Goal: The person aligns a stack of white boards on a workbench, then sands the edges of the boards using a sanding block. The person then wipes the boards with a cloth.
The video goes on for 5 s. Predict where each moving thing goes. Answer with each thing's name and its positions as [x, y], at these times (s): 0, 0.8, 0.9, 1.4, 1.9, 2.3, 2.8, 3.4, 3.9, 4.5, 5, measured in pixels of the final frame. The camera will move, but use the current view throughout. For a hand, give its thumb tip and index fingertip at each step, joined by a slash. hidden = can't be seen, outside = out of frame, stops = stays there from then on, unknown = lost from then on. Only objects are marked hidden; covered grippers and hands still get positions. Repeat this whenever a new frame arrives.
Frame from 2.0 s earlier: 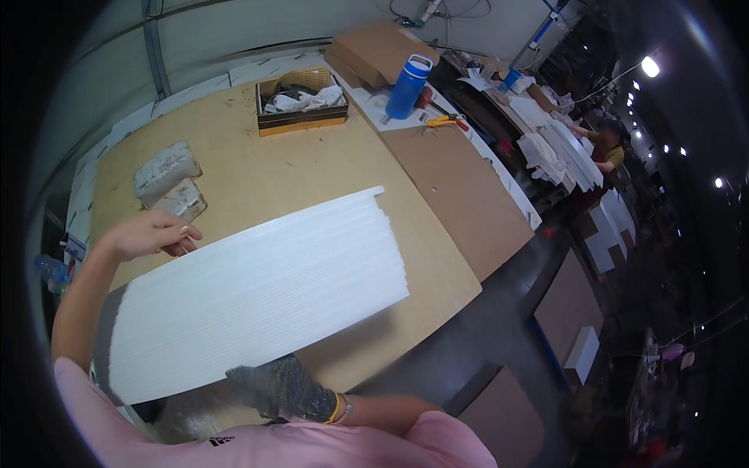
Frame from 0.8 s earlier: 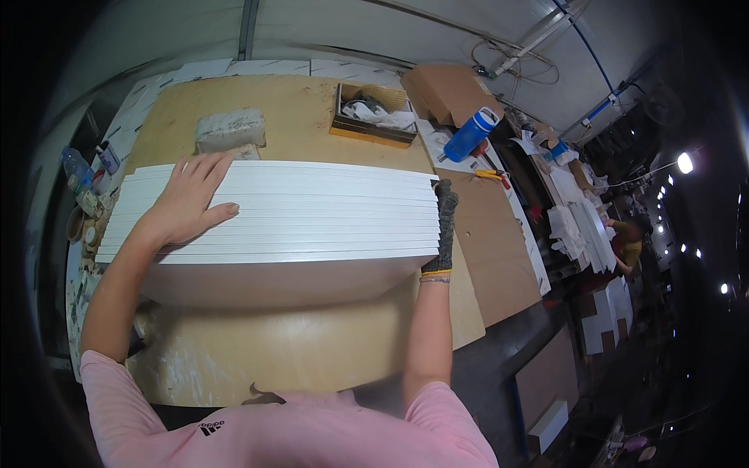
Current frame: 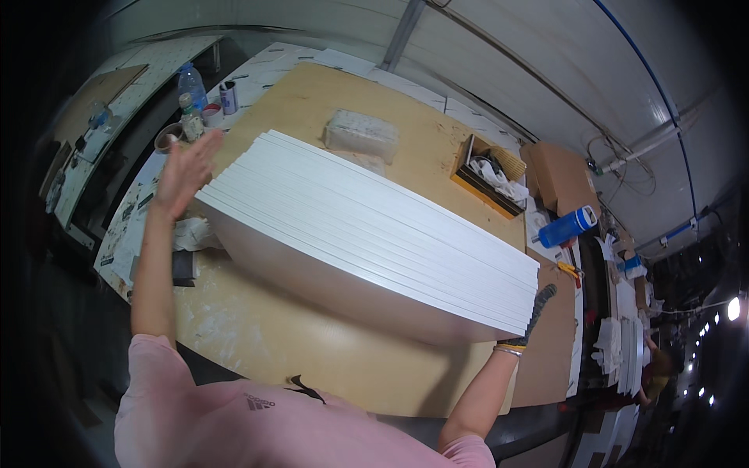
stack of white boards: [369, 246] [359, 239] [364, 239] [363, 239] [369, 242] [377, 253] [363, 274] [363, 269] [347, 318] [339, 347] [344, 341]
left hand: [176, 135]/[215, 128] [224, 139]/[266, 136] [226, 150]/[260, 149] [229, 219]/[232, 222] unknown
right hand: [549, 290]/[524, 266] [543, 288]/[519, 271] [543, 288]/[519, 271] [542, 289]/[518, 274] [543, 283]/[523, 270] [520, 286]/[503, 279] [457, 315]/[454, 317] [454, 319]/[456, 322] [451, 346]/[453, 345] [450, 365]/[453, 360] [458, 369]/[461, 363]

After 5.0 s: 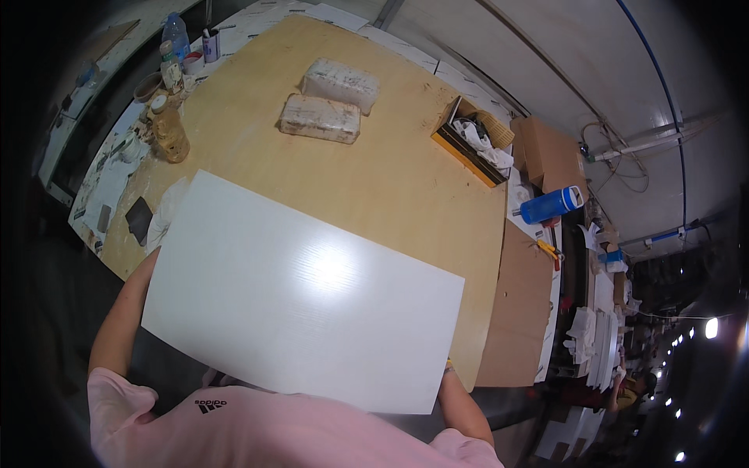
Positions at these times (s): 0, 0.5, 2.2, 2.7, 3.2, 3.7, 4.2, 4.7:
stack of white boards: [304, 298] [301, 295] [297, 304] [313, 303] [313, 286] [316, 272] stops
right hand: [421, 339]/[425, 333] [441, 330]/[446, 324] [439, 370]/[447, 358] [436, 367]/[437, 359] [426, 364]/[435, 351] [425, 354]/[430, 344] [426, 362]/[437, 354] [424, 360]/[427, 350]

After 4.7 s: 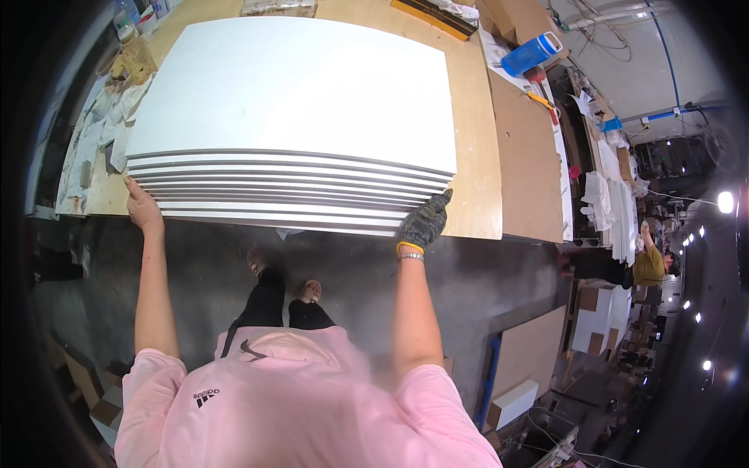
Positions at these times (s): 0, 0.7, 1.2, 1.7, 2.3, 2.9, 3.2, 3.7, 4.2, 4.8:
left hand: [129, 176]/[140, 184] [135, 147]/[142, 149] [143, 164]/[151, 166] [146, 158]/[151, 173] [147, 191]/[152, 192] [145, 183]/[152, 186] [147, 176]/[151, 180] [149, 180]/[152, 185] [152, 168]/[154, 172] [170, 219]/[168, 215]
right hand: [440, 198]/[441, 192] [452, 164]/[447, 168] [441, 178]/[450, 164] [444, 169]/[444, 164] [421, 218]/[436, 202] [419, 211]/[428, 200] [416, 209]/[431, 194] [418, 199]/[428, 205] [421, 191]/[428, 198] [413, 218]/[428, 197]

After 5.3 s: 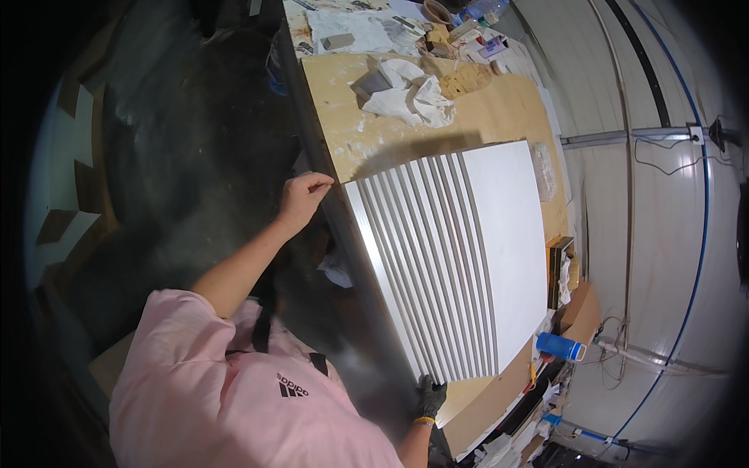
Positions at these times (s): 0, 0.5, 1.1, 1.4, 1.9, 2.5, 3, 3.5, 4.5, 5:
stack of white boards: [454, 260] [460, 256] [454, 260] [451, 260] [456, 260] [457, 258] [467, 266] [469, 262] [464, 254] [472, 267]
left hand: [327, 185]/[330, 180] [390, 176]/[384, 170] [377, 164]/[366, 162] [373, 156]/[356, 158] [376, 156]/[360, 155] [383, 155]/[355, 158] [436, 128]/[429, 132] [460, 139]/[434, 129] [461, 293]/[494, 272] [432, 137]/[430, 123]
right hand: [424, 378]/[437, 375] [451, 376]/[453, 374] [442, 374]/[448, 376] [433, 372]/[440, 372] [439, 371]/[445, 370] [434, 369]/[445, 369] [487, 371]/[495, 367] [505, 354]/[491, 357] [503, 340]/[512, 345] [478, 351]/[478, 353]

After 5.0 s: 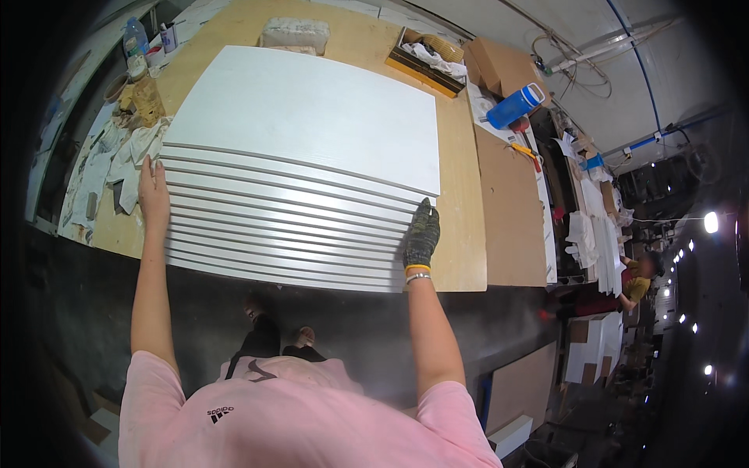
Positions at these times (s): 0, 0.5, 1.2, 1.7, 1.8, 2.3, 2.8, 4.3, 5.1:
dark sanding block: [119, 195] [119, 195] [115, 198] [129, 197] [112, 211] [223, 160] [371, 169] [478, 227] [444, 222]
left hand: [161, 166]/[155, 160] [166, 161]/[168, 173] [135, 186]/[134, 184] [140, 188]/[123, 179] [119, 200]/[104, 195] [210, 164]/[197, 147] [365, 183]/[363, 156] [427, 214]/[418, 195] [438, 242]/[444, 222]
right hand: [415, 204]/[422, 202] [420, 199]/[423, 206] [428, 228]/[437, 213] [449, 230]/[454, 218] [448, 217]/[447, 210] [373, 140]/[375, 114] [371, 149]/[371, 121] [366, 140]/[359, 118] [366, 139]/[360, 118]

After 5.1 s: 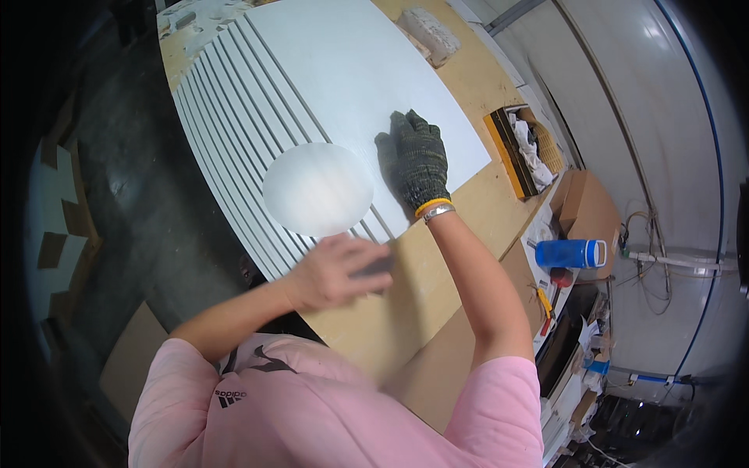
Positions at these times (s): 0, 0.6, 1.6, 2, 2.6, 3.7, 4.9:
dark sanding block: [372, 269] [261, 104] [302, 126] [264, 62] [219, 44] [217, 51] [242, 105]
left hand: [360, 291]/[382, 276] [274, 123]/[274, 88] [294, 132]/[303, 102] [254, 77]/[261, 47] [231, 36]/[232, 31] [213, 59]/[211, 39] [259, 137]/[257, 100]
right hand: [386, 135]/[400, 116] [380, 135]/[395, 116] [398, 148]/[408, 126] [409, 151]/[418, 134] [426, 254]/[435, 249] [437, 250]/[448, 245] [394, 132]/[415, 128]

